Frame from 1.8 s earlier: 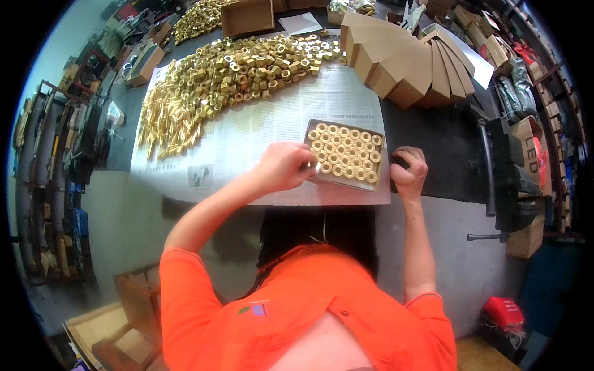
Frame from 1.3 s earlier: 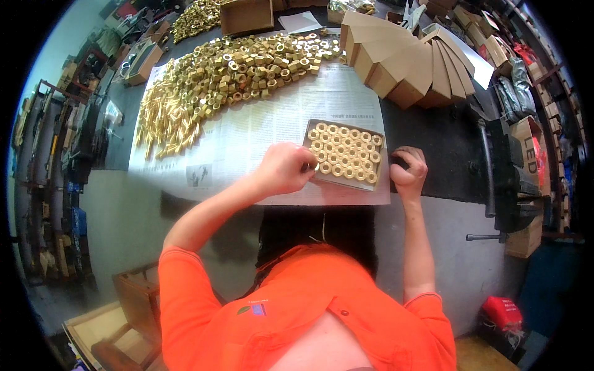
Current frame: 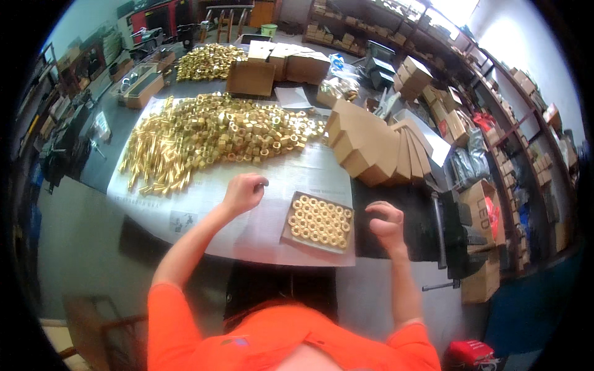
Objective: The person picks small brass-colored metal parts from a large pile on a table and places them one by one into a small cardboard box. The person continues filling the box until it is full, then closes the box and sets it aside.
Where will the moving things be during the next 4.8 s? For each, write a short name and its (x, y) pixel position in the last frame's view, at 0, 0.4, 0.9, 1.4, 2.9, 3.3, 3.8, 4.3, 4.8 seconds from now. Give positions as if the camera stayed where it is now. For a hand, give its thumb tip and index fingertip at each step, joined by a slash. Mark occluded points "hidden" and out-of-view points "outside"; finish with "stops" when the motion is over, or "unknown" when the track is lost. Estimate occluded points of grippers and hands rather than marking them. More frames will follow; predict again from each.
brown cardboard box lid: (251, 78) (251, 78) (252, 79) (255, 80) (343, 218) (335, 222) (325, 220) stops
left hand: (261, 187)/(266, 184) (257, 184)/(260, 180) (261, 185)/(263, 181) (260, 182)/(261, 177) (318, 220)/(299, 201) (314, 222)/(294, 201) (296, 223)/(284, 207) (284, 226)/(278, 212) (304, 198)/(291, 186)
right hand: (375, 222)/(370, 211) (324, 157)/(322, 144) (270, 106)/(270, 98) (273, 97)/(275, 90) (385, 225)/(377, 190) (364, 225)/(364, 196) (351, 224)/(346, 195) (347, 226)/(340, 201) (346, 225)/(338, 202)

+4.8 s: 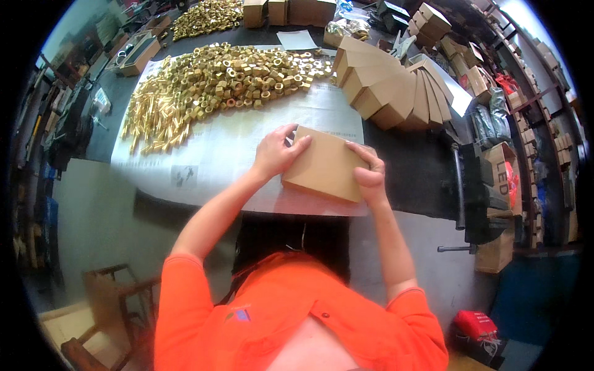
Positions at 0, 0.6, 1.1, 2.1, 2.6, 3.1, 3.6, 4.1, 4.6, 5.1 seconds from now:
brown cardboard box lid: (326, 164) (328, 166) (338, 166) (384, 167) stops
open brown cardboard box: (432, 77) (432, 77) (432, 77) (432, 77) (435, 77) (452, 47) (272, 140) (281, 143) (283, 149) (285, 150)
left hand: (309, 139)/(297, 129) (305, 136)/(298, 128) (319, 139)/(317, 137) (344, 153)/(346, 146) (337, 163)/(338, 157) (322, 165)/(323, 158) (241, 110)/(238, 105) (257, 130)/(255, 124) (263, 105)/(258, 99) (263, 112)/(260, 103)
right hand: (357, 170)/(348, 144) (344, 181)/(342, 152) (359, 180)/(353, 153) (455, 103)/(454, 92) (456, 88)/(454, 88) (478, 74)/(474, 64) (338, 157)/(327, 144) (328, 187)/(314, 172) (328, 193)/(320, 181) (322, 195)/(317, 183)

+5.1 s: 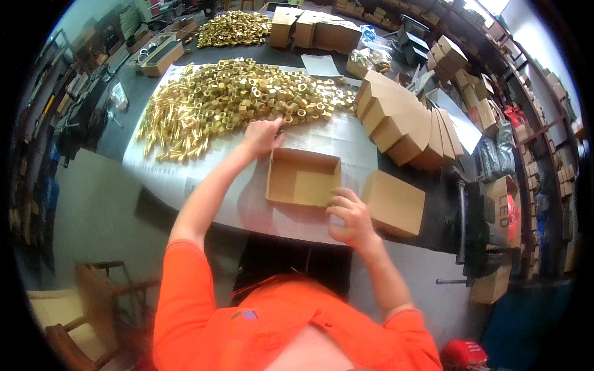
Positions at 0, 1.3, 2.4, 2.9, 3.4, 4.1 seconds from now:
brass hex nut: hidden hidden hidden hidden (269, 142) (317, 176)
left hand: (282, 136)/(279, 126) (322, 178)/(320, 174) (291, 127)/(289, 120) (275, 140)/(268, 150) (273, 144)/(267, 139) (311, 181)/(305, 178)
right hand: (334, 224)/(330, 212) (321, 231)/(319, 215) (324, 231)/(321, 217) (325, 232)/(321, 219) (328, 232)/(324, 219) (322, 234)/(321, 219)

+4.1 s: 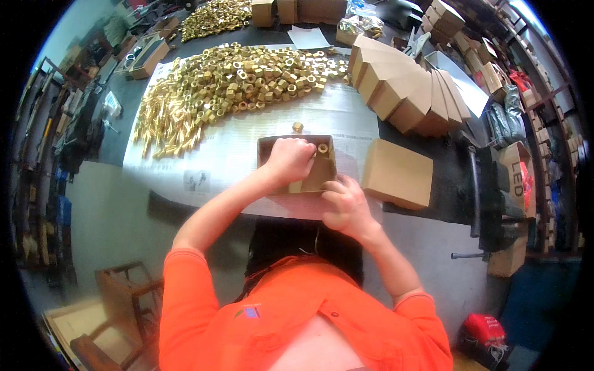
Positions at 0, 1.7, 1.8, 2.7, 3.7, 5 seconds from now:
brass hex nut: (298, 127) hidden hidden (309, 150) stops
brass hex nut: hidden hidden hidden hidden (282, 134) (297, 151)
left hand: (310, 158)/(304, 155) (295, 159)/(288, 153) (293, 159)/(287, 154) (307, 158)/(304, 150) (283, 138)/(278, 134) (260, 113)/(256, 108)

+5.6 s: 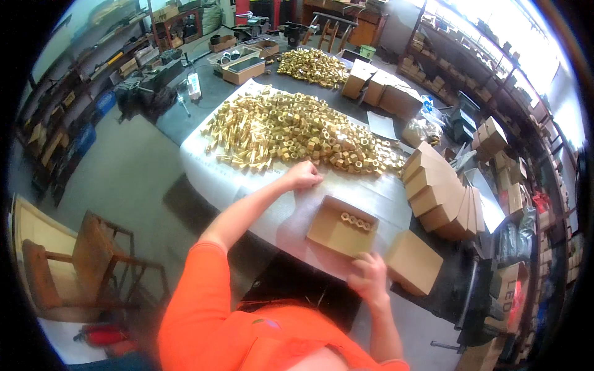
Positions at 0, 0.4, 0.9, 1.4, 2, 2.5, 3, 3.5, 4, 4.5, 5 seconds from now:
brass hex nut: (318, 175) (317, 165) (311, 175) (338, 210) stops
brass hex nut: hidden hidden hidden hidden hidden hidden (310, 163) (324, 207) stops
left hand: (324, 178)/(314, 183) (320, 168)/(311, 169) (311, 178)/(308, 176) (332, 215)/(326, 213) (332, 215)/(331, 212) (318, 167)/(314, 159) (309, 169)/(306, 163) (323, 210)/(321, 206) (323, 209)/(319, 211) (322, 212)/(320, 212) (300, 149)/(292, 141)

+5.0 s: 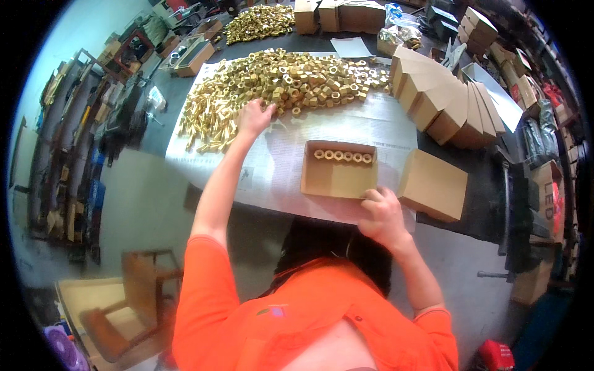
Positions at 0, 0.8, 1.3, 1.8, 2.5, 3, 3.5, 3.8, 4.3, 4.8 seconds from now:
brass hex nut: hidden (267, 116) (275, 118) (275, 122) (309, 161) stops
brass hex nut: hidden (287, 123) (287, 123) (287, 123) (287, 123) (287, 123) (287, 123) (289, 125) (276, 137) (307, 153)
left hand: (272, 106)/(262, 102) (275, 117)/(266, 114) (277, 122)/(275, 121) (278, 127)/(275, 122) (311, 167)/(308, 160) (308, 163)/(309, 160) (291, 128)/(279, 116) (289, 126)/(282, 120) (281, 139)/(271, 138) (311, 157)/(307, 152)

